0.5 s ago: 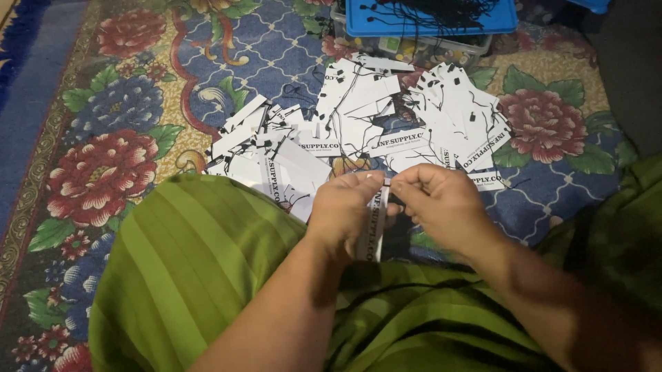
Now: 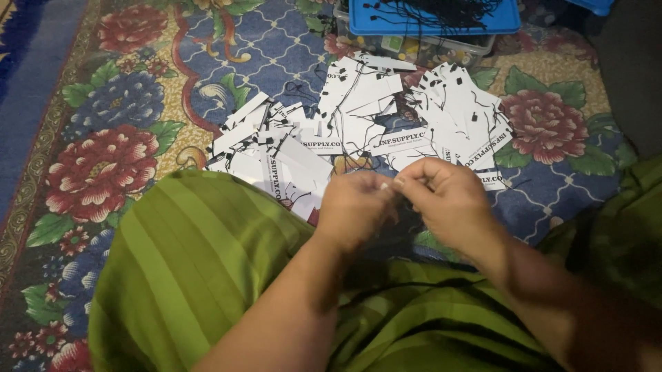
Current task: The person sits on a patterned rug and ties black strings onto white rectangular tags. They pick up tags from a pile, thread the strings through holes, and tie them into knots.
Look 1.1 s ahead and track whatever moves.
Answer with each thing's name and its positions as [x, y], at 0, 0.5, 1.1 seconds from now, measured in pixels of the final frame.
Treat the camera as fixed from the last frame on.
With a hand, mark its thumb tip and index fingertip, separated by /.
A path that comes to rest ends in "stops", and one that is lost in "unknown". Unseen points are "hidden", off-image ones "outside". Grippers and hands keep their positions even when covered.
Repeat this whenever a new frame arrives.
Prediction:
white printed tag: [385, 205] [385, 205] [377, 222]
right hand: [399, 186]/[393, 186] [407, 190]/[405, 195] [394, 187]/[384, 181]

